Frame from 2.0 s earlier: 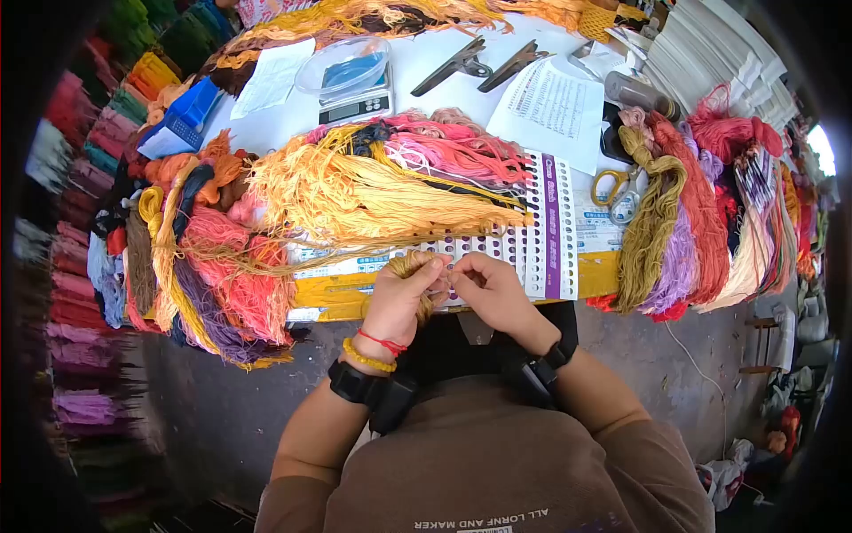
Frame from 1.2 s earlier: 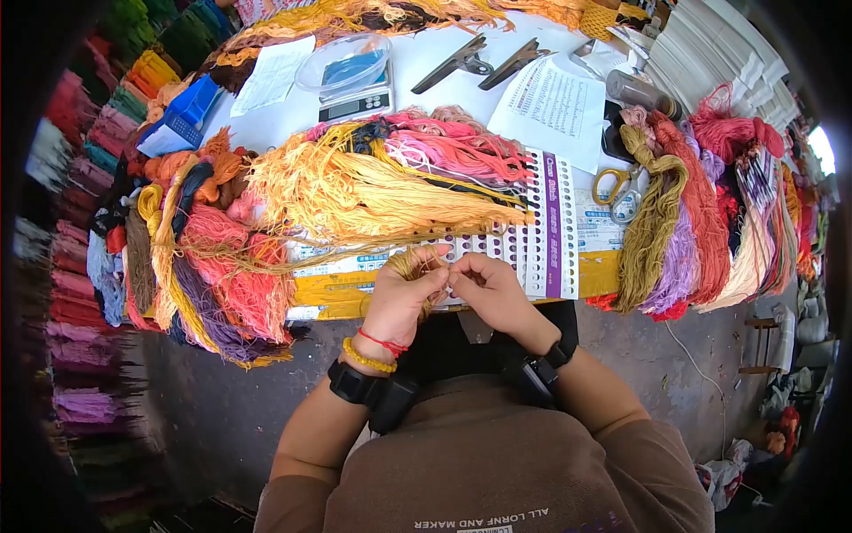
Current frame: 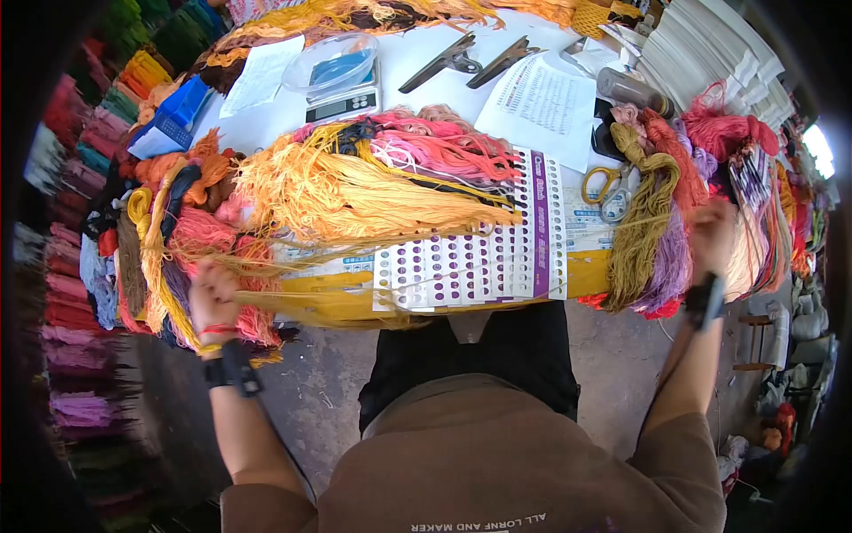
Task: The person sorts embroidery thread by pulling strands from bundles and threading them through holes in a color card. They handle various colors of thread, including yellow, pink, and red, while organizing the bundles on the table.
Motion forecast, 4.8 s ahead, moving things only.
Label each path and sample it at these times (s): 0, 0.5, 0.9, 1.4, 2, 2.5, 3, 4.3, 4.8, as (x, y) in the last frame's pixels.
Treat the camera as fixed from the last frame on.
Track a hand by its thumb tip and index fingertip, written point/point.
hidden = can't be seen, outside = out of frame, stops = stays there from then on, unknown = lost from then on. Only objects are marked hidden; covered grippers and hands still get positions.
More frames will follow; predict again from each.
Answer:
small golden-olive thread bundle: (273, 298) (439, 241) (420, 209) (457, 222) (474, 218) (457, 218) (448, 229) (430, 242) (429, 239)
left hand: (201, 257)/(205, 268) (476, 238)/(488, 243) (449, 197)/(445, 189) (495, 230)/(495, 237) (496, 230)/(498, 236) (484, 223)/(490, 226) (475, 219)/(490, 234) (457, 231)/(470, 228) (445, 223)/(461, 224)
right hand: (721, 200)/(719, 209) (521, 226)/(518, 222) (519, 226)/(517, 222) (515, 224)/(516, 224) (516, 223)/(516, 221) (518, 236)/(520, 231) (503, 258)/(511, 255) (456, 249)/(452, 254) (463, 241)/(459, 245)

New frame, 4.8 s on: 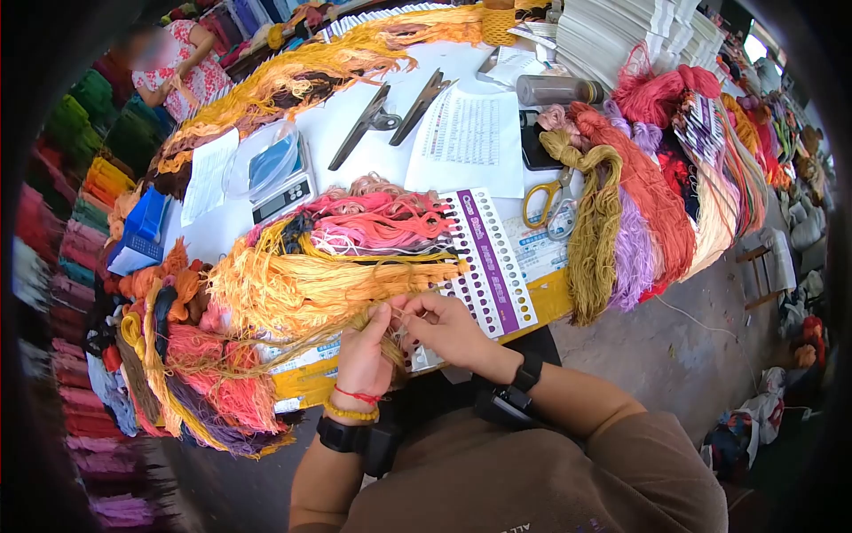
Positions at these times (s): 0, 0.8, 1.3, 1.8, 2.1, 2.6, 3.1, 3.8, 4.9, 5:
small golden-olive thread bundle: (373, 324) (370, 333) (298, 404) (325, 397) (223, 443) (300, 413) (426, 322) (421, 281) (412, 300) (413, 299)
left hand: (382, 307)/(399, 301) (384, 315)/(399, 303) (249, 366)/(254, 374) (296, 315)/(316, 308) (172, 426)/(177, 422) (295, 370)/(310, 373) (447, 284)/(452, 301) (459, 280)/(464, 279) (434, 295)/(441, 296) (435, 295)/(442, 297)
right hand: (404, 317)/(402, 320) (420, 322)/(417, 325) (617, 208)/(622, 220) (556, 221)/(550, 217) (726, 186)/(723, 185) (541, 232)/(535, 225) (470, 278)/(470, 273) stops

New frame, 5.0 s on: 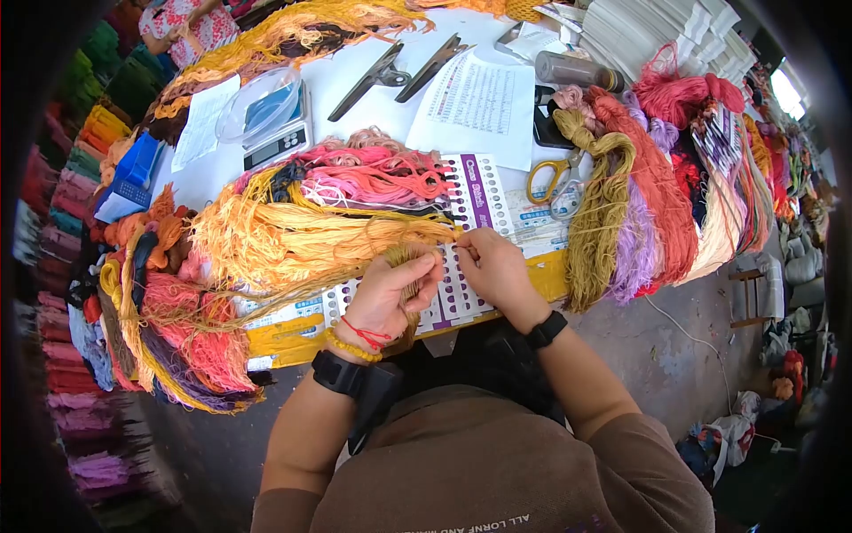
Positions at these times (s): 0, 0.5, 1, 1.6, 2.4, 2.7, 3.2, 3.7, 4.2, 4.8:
small golden-olive thread bundle: (402, 260) (385, 259) (382, 260) (412, 277) (226, 330) (336, 305) (365, 300) stops
left hand: (428, 258)/(434, 261) (419, 258)/(418, 260) (411, 258)/(412, 255) (428, 247)/(447, 239) (180, 272)/(198, 267) (336, 274)/(362, 270) (378, 290)/(402, 278) (383, 295)/(403, 281) (383, 295)/(404, 287) (387, 299)/(404, 291)

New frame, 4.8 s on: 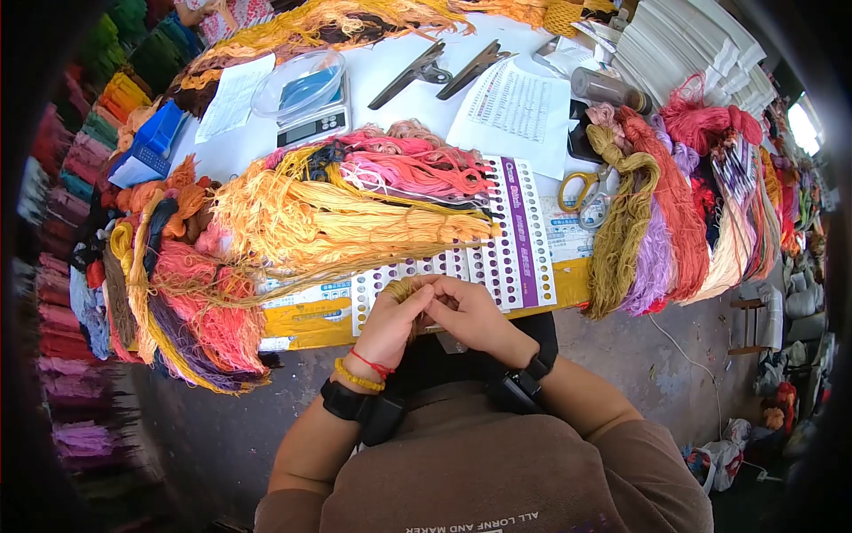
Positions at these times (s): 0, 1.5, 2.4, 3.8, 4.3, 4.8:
small golden-olive thread bundle: (402, 289) (403, 298) (403, 297) (402, 296) (396, 293) (364, 294)
left hand: (427, 287)/(443, 281) (428, 295)/(441, 290) (425, 293)/(438, 290) (423, 287)/(444, 279) (410, 279)/(433, 275) (379, 282)/(397, 289)
right hand: (426, 302)/(424, 304) (430, 308)/(428, 307) (431, 306)/(431, 307) (422, 316)/(424, 308) (427, 303)/(426, 305) (475, 273)/(471, 277)

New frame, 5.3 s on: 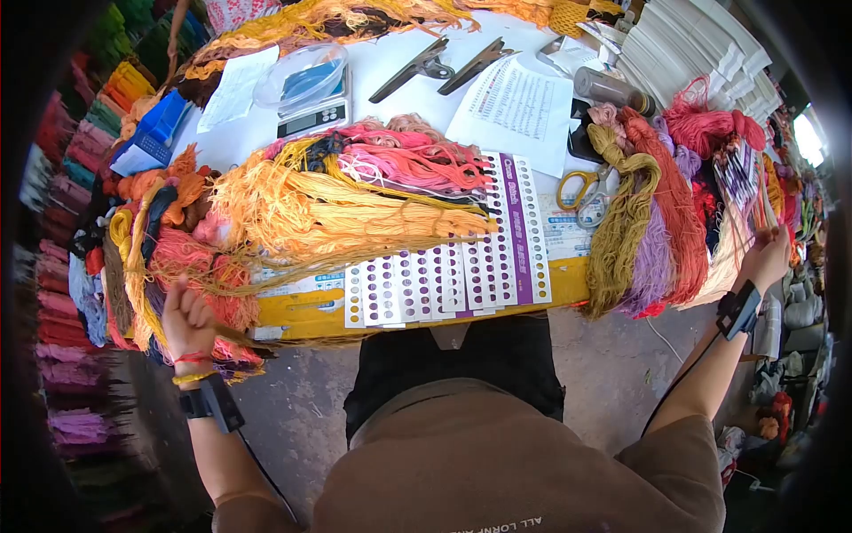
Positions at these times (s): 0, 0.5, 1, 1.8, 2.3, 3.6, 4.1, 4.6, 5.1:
small golden-olive thread bundle: (224, 329) (450, 277) (464, 221) (467, 225) (461, 223) (467, 235) (282, 276) (187, 334) (263, 380)
left hand: (180, 279)/(187, 276) (483, 223)/(493, 239) (505, 235)/(507, 233) (503, 233)/(506, 236) (498, 231)/(498, 241) (494, 227)/(507, 233) (244, 207)/(244, 216) (129, 282)/(143, 264) (171, 295)/(180, 306)
right hand: (772, 224)/(767, 221) (522, 237)/(518, 236) (517, 230)/(514, 231) (513, 228)/(514, 232) (514, 236)/(510, 232) (502, 256)/(511, 240) (499, 256)/(512, 223) (496, 264)/(495, 244) (332, 399)/(324, 380)

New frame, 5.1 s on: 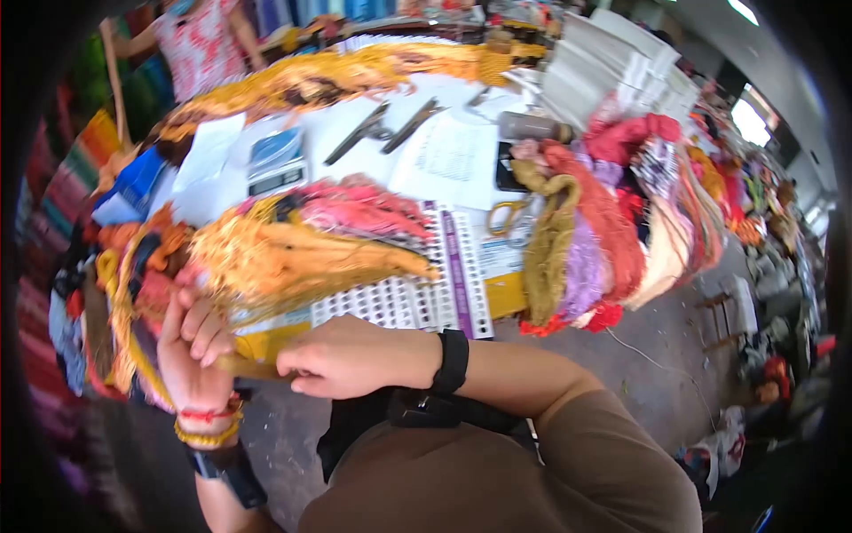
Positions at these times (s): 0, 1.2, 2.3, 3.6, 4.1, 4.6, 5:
small golden-olive thread bundle: (246, 365) (326, 351) (324, 325) (384, 348) (376, 376) (255, 472) (215, 446)
large olive-gold thread skein: (550, 237) (550, 237) (550, 237) (561, 206) (620, 191) (322, 446) (223, 386)
left hand: (175, 293)/(185, 295) (282, 305)/(307, 286) (254, 287)/(286, 291) (292, 419)/(309, 406) (321, 477)/(343, 391) (264, 507)/(250, 458) (225, 447)/(218, 404)
right hand: (304, 386)/(297, 372) (354, 339)/(377, 338) (369, 323)/(354, 340) (582, 156)/(590, 151) (650, 257)/(654, 221) (307, 506)/(255, 461) (196, 460)/(169, 415)

